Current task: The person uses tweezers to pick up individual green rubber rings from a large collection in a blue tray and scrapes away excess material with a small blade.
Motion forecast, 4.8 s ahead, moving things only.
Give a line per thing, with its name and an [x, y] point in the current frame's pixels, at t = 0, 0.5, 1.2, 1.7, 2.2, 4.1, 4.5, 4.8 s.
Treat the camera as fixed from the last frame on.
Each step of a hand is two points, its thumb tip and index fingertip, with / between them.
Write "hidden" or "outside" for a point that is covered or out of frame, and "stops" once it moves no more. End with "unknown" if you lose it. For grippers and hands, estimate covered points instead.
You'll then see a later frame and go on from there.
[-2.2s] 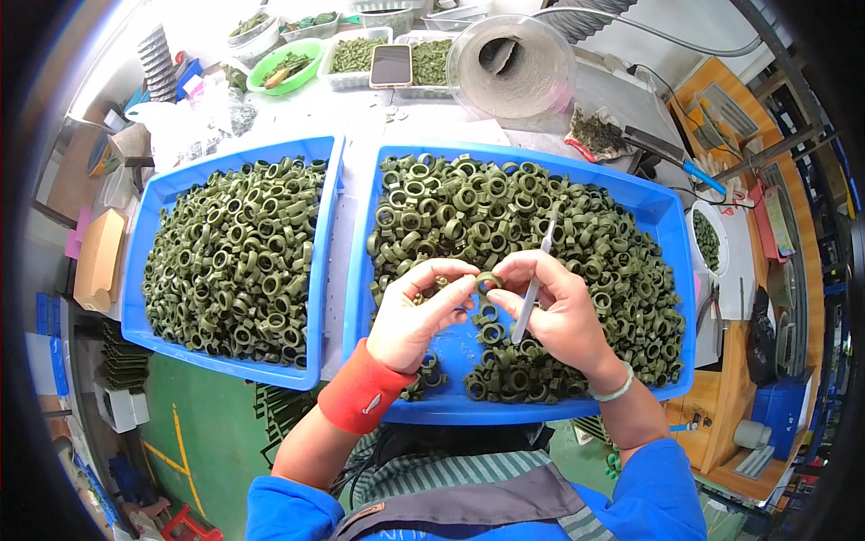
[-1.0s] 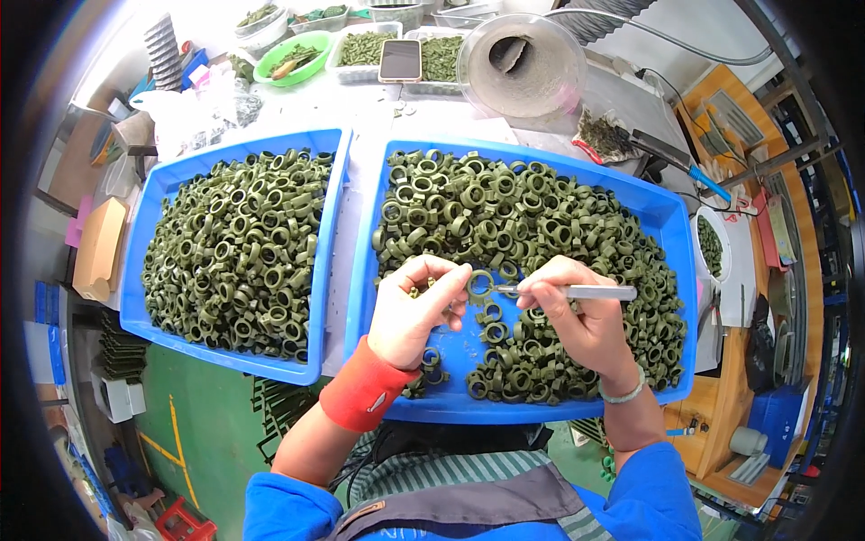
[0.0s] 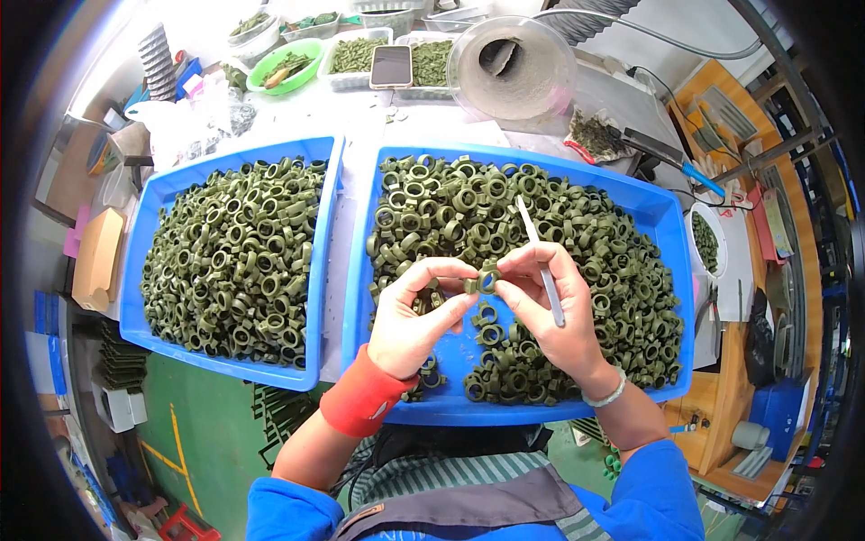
metal scalpel: [541, 261] [552, 259] [532, 273] [530, 272] [571, 256] [571, 266] [525, 272] [568, 262]
green rubber ring: [488, 281] [451, 294] hidden hidden hidden hidden hidden hidden
green rubber ring: hidden hidden [484, 292] [486, 288] [480, 300] [467, 258] [489, 274] [475, 264]
handful of green rubber rings: [432, 296] [430, 306] [441, 313] [432, 296] hidden hidden hidden hidden
left hand: [473, 301]/[471, 273] [440, 281]/[447, 267] [456, 278]/[469, 280] [467, 282]/[471, 278] [462, 282]/[470, 289] [456, 276]/[453, 269] [468, 291]/[467, 279] [459, 285]/[458, 277]
right hand: [503, 288]/[512, 264] [522, 260]/[518, 252] [503, 304]/[520, 294] [494, 291]/[502, 286] [581, 247]/[540, 248] [561, 265]/[539, 250] [496, 289]/[494, 260] [547, 250]/[521, 229]

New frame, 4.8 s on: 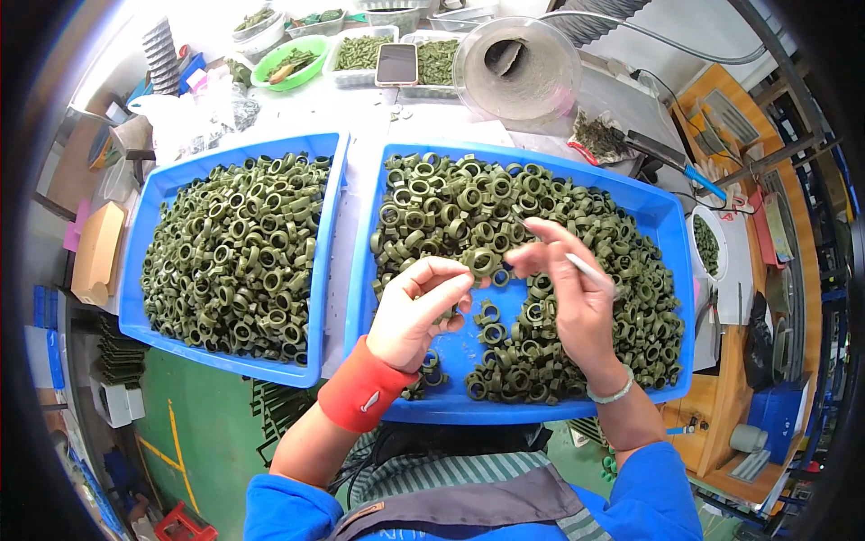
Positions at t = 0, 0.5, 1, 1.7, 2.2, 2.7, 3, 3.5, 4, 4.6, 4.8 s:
metal scalpel: [574, 261] [569, 284] [539, 270] [563, 279] [546, 289] [522, 322] [553, 266] [544, 263] [507, 283] [516, 272] [538, 273]
green rubber ring: [481, 262] [489, 269] [488, 273] [467, 256] [462, 253] [457, 252] [472, 265] [480, 274] hidden hidden hidden
handful of green rubber rings: hidden hidden [440, 291] hidden hidden hidden [440, 309] [442, 309] hidden hidden hidden
left hand: [465, 282]/[464, 275] [475, 292]/[467, 279] [477, 300]/[472, 262] [461, 277]/[459, 263] [454, 272]/[452, 259] [449, 269]/[449, 257] [455, 272]/[468, 257] [464, 279]/[484, 260] [296, 226]/[289, 196] [476, 303]/[477, 283] [465, 290]/[475, 278]
right hand: [554, 249]/[528, 228] [546, 260]/[533, 238] [506, 284]/[504, 264] [557, 274]/[533, 262] [527, 288]/[519, 273] [508, 309]/[494, 293] [530, 269]/[521, 242] [519, 277]/[515, 256] [508, 311]/[502, 304] [494, 298]/[504, 285] [514, 268]/[501, 260]

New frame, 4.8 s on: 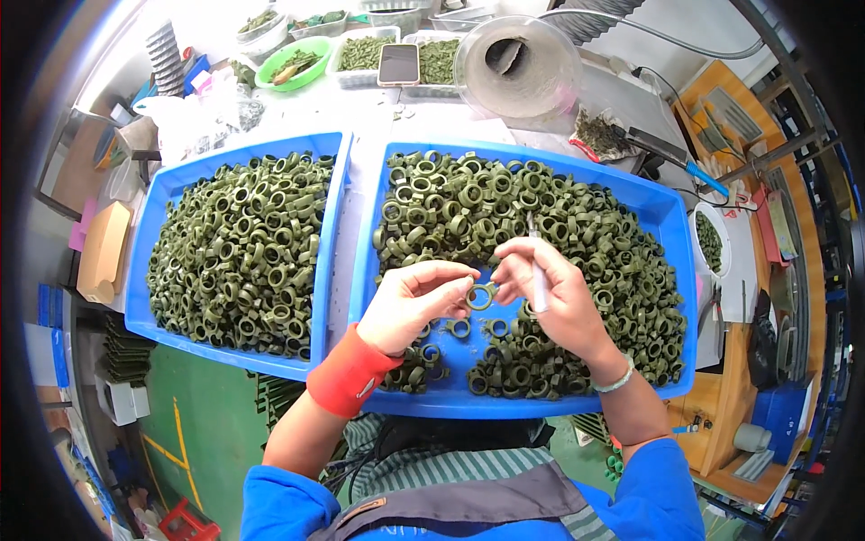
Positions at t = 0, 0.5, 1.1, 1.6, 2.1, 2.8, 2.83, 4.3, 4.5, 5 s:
metal scalpel: [537, 268] [577, 258] [569, 270] [540, 305] [594, 280] [534, 256] [534, 256] [538, 264] stops
green rubber ring: [478, 296] [473, 276] [485, 266] [478, 248] [489, 252] [494, 261] [495, 261] [502, 272] stops
left hand: [464, 285]/[475, 273] [456, 272]/[462, 254] [466, 270]/[467, 258] [458, 258]/[456, 247] [472, 265]/[470, 253] [478, 276]/[477, 253] [477, 275]/[476, 252] [483, 282]/[493, 268] [484, 281]/[494, 267] [480, 283]/[487, 264]
right hand: [513, 263]/[500, 255] [567, 250]/[537, 241] [561, 262]/[547, 260] [508, 315]/[518, 278] [562, 268]/[553, 244] [513, 274]/[510, 249] [512, 274]/[510, 248] [511, 293]/[513, 270] stops

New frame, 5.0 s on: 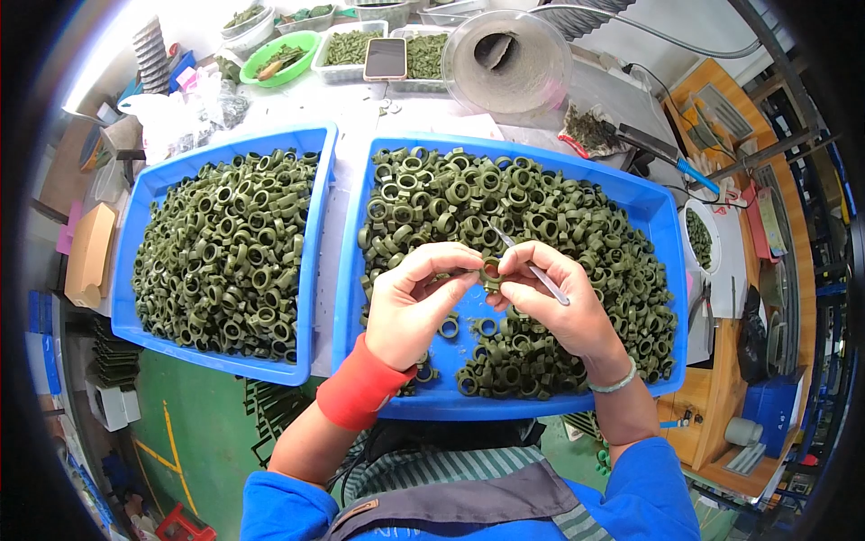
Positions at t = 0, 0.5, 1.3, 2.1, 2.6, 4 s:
green rubber ring: [492, 272] [491, 272] [487, 271] [481, 257] [483, 266] [485, 269]
left hand: [469, 282]/[476, 263] [470, 283]/[477, 264] [466, 279]/[473, 257] [456, 269]/[460, 245] [460, 272]/[466, 249] [474, 284]/[478, 253]

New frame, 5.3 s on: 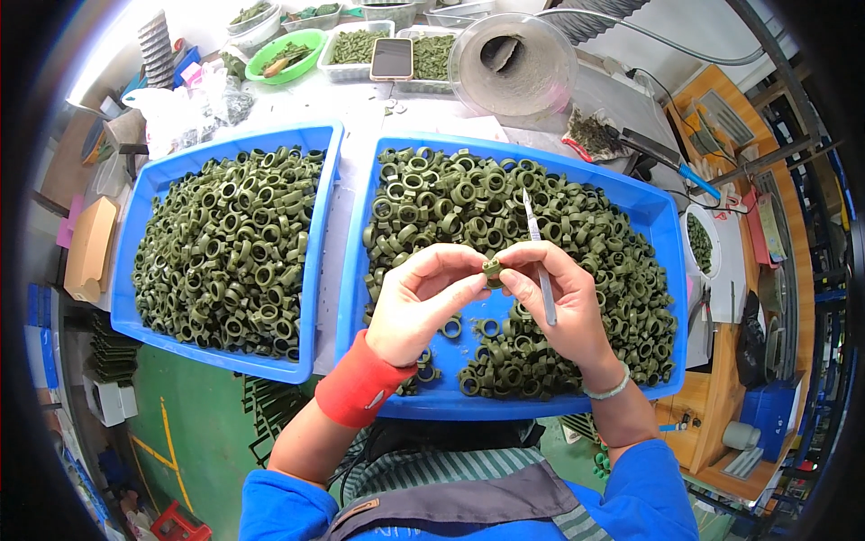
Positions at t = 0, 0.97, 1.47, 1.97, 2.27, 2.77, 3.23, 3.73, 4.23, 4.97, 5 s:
metal scalpel: [539, 257] [545, 296] [558, 272] [555, 271] [556, 271] [556, 274] [573, 265] [542, 286] [544, 281] stops
green rubber ring: [492, 269] [467, 258] [472, 261] [471, 262] [471, 262] [471, 262] [477, 258] [487, 270] stops
left hand: [479, 286]/[479, 258] [467, 279]/[454, 254] [472, 282]/[458, 256] [472, 282]/[458, 256] [473, 282]/[459, 256] [472, 282]/[458, 256] [470, 281]/[460, 253] [478, 289]/[477, 267] stops
right hand: [506, 280]/[503, 260] [515, 291]/[511, 279] [534, 265]/[520, 259] [531, 264]/[518, 257] [529, 265]/[517, 258] [527, 267]/[517, 258] [537, 263]/[515, 249] [498, 286]/[501, 266] [502, 287]/[503, 267] [508, 280]/[502, 267] [509, 279]/[503, 266]

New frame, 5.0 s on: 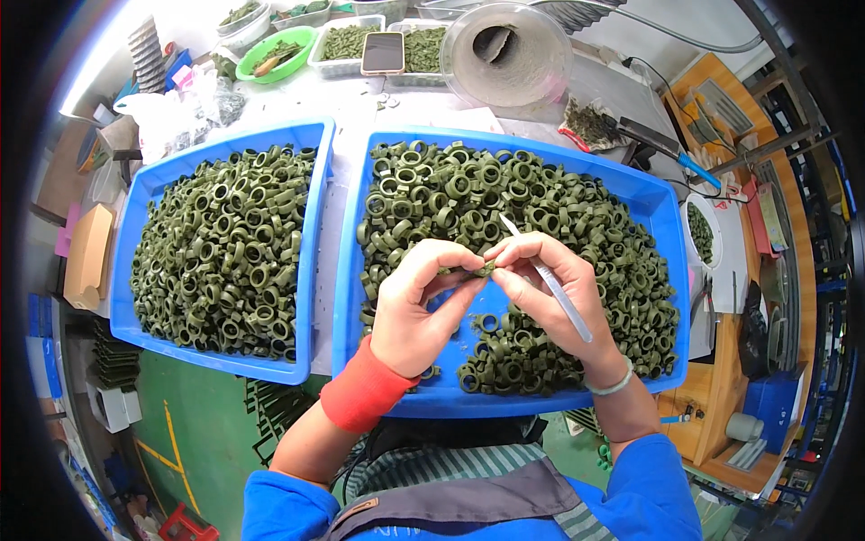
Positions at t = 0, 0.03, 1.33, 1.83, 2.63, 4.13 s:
metal scalpel: [547, 277] [549, 276] [538, 287] [537, 288] [546, 285] [515, 294]
left hand: [474, 287]/[479, 260] [474, 288]/[480, 261] [475, 289]/[479, 259] [472, 284]/[480, 256] [474, 283]/[487, 258] [463, 260]/[481, 259]
right hand: [506, 274]/[499, 261] [507, 273]/[500, 260] [494, 286]/[499, 267] [491, 286]/[499, 268] [499, 287]/[503, 266] [495, 305]/[502, 301]

